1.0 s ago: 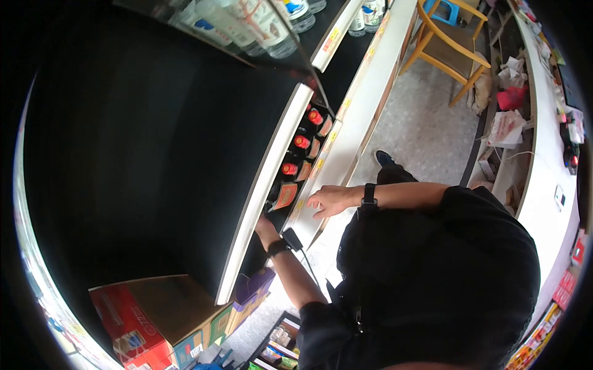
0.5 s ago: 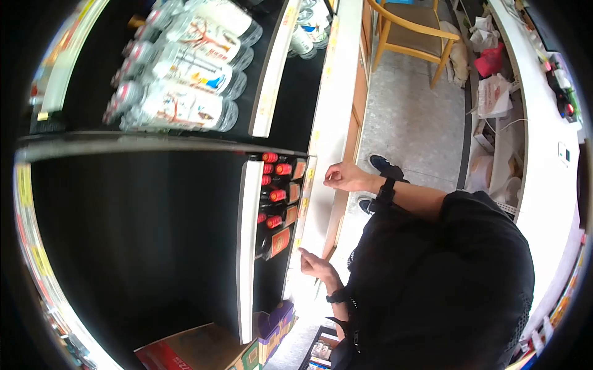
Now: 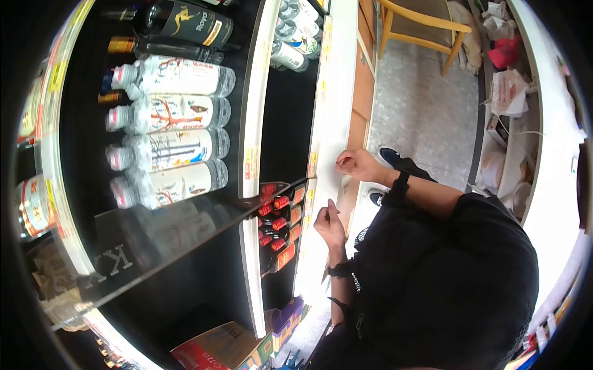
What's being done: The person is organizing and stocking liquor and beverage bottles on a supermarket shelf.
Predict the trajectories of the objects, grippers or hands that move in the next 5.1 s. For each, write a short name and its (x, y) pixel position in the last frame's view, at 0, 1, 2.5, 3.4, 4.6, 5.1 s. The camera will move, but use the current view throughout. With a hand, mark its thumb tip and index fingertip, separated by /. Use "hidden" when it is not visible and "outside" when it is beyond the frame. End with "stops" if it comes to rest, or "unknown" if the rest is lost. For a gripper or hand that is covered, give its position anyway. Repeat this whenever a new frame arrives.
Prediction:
small clear liquor bottle with white and blue label: (290, 56) (290, 56) (307, 46) (314, 51) (377, 213) (348, 269)
left hand: (330, 204)/(337, 216) (390, 236)/(403, 238) (321, 93)/(337, 99) (323, 123)/(342, 123) (381, 243)/(357, 231) (347, 294)/(332, 293)
right hand: (339, 172)/(340, 169) (392, 178)/(391, 176) (285, 34)/(291, 27) (315, 51)/(311, 45) (366, 251)/(357, 248) (356, 301)/(338, 285)

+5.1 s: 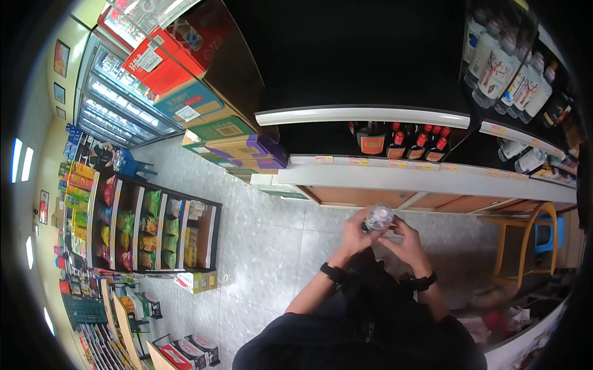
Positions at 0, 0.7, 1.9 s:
small clear liquor bottle with white and blue label: (379, 219) (301, 143) hidden
left hand: (380, 227)/(373, 209) (316, 146)/(306, 139) (312, 123)/(314, 121)
right hand: (379, 239)/(388, 213) (308, 165)/(319, 140) (310, 141)/(314, 134)

